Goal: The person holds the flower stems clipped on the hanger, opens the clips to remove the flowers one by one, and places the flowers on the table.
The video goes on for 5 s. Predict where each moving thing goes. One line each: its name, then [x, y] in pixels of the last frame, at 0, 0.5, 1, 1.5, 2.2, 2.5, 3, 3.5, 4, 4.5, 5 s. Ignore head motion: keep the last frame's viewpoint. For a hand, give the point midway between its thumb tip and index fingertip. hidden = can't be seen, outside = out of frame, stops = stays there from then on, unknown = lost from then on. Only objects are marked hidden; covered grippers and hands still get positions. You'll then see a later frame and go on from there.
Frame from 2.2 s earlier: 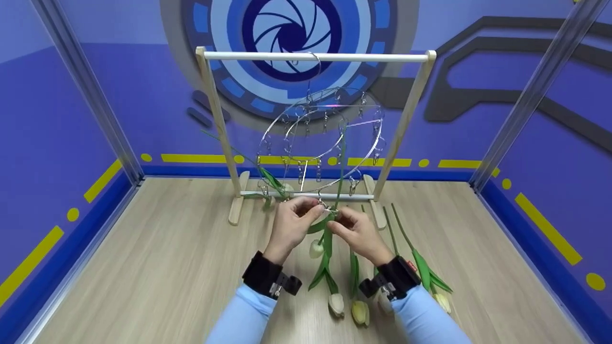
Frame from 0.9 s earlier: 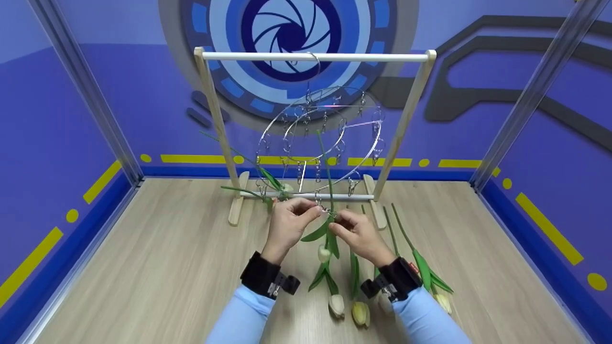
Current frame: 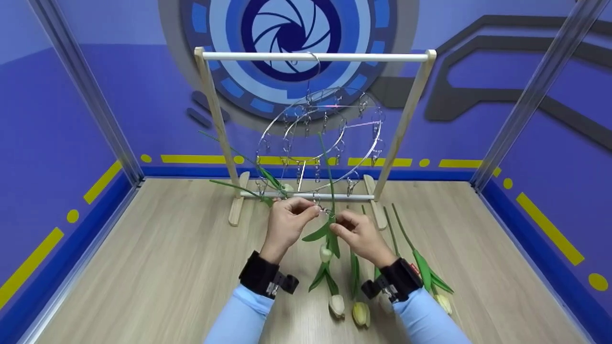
white tulip: [332, 222] [333, 222] [333, 222] [334, 222] [340, 219] [345, 217] [352, 218] [358, 219] [358, 224] [346, 230] [333, 234]
left hand: [322, 211] [321, 211] [320, 209] [318, 205] [307, 206] [300, 210] [287, 218] [281, 225] [282, 231] [280, 231] [276, 231]
right hand: [334, 229] [335, 228] [336, 229] [336, 228] [342, 227] [346, 226] [351, 228] [357, 230] [354, 237] [343, 242] [332, 247]

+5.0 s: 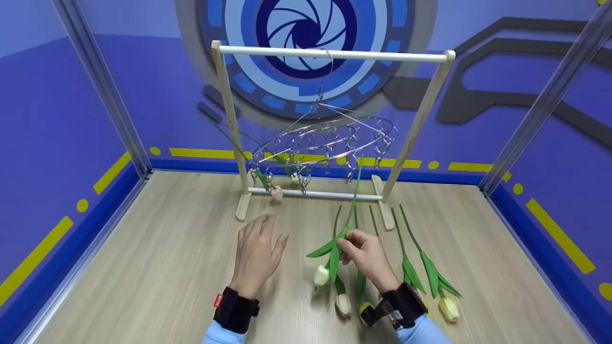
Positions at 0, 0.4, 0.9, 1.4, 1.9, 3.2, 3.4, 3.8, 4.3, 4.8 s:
white tulip: [342, 233] [330, 239] [315, 251] [310, 258] [310, 261] [314, 264] stops
left hand: [284, 228] [283, 229] [282, 229] [282, 228] [281, 228] [278, 223] [275, 213] [259, 187] [263, 173] [277, 184]
right hand: [341, 246] [329, 251] [317, 261] [313, 267] [315, 270] [334, 260] [335, 252] [335, 223] [324, 189] [337, 185]

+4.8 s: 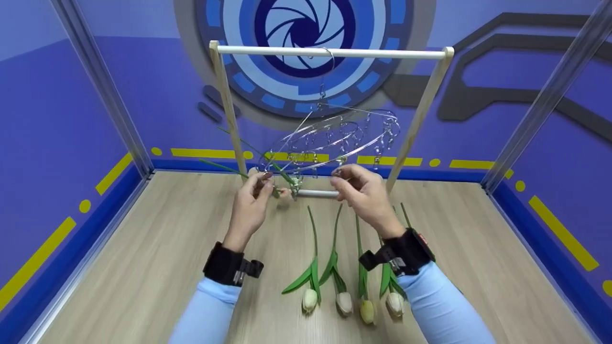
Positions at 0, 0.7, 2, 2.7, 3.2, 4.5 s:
pale pink tulip: [256, 179] [256, 179] [256, 179] [284, 214] [284, 220] [304, 212]
left hand: [277, 182] [304, 204] [296, 220] [304, 225] [307, 229] [321, 232]
right hand: [336, 183] [384, 171] [367, 178] [376, 176] [373, 197] [324, 217]

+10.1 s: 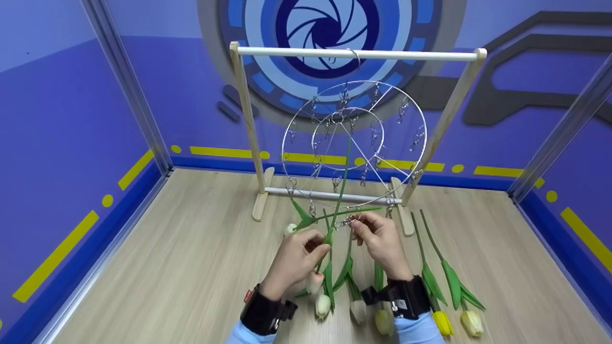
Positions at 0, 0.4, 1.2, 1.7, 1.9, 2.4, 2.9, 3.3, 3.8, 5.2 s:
pale pink tulip: [329, 236] [327, 235] [317, 233] [307, 229] [300, 228] [283, 227] [271, 229] [269, 235] [270, 241] [288, 257]
left hand: [333, 250] [330, 250] [323, 245] [313, 241] [308, 240] [290, 238] [279, 239] [276, 243] [277, 251] [288, 266]
right hand: [353, 224] [354, 225] [355, 221] [359, 223] [366, 226] [384, 231] [388, 235] [383, 237] [377, 239] [369, 243]

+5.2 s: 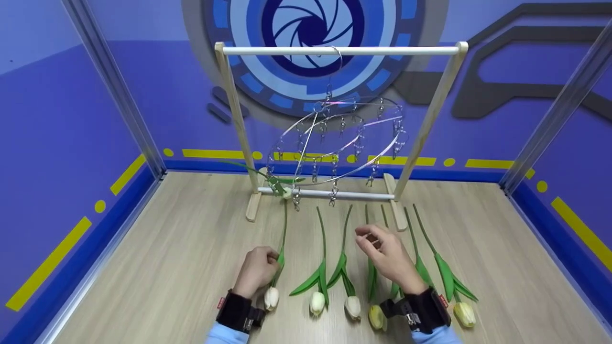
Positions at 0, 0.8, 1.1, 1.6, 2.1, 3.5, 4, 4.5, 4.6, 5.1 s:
pale pink tulip: [281, 255] [287, 258] [289, 259] [283, 268] stops
white tulip: [273, 181] [273, 181] [273, 181] [273, 181] [273, 181] [273, 181] [273, 181] [273, 181] [273, 181] [283, 221]
left hand: [282, 264] [290, 268] [287, 264] [281, 251] [271, 215] [294, 191] [315, 203] [308, 233] [297, 233] [301, 222]
right hand: [360, 238] [356, 241] [355, 241] [357, 239] [355, 216] [345, 183] [363, 175] [389, 171] [394, 170] [405, 168]

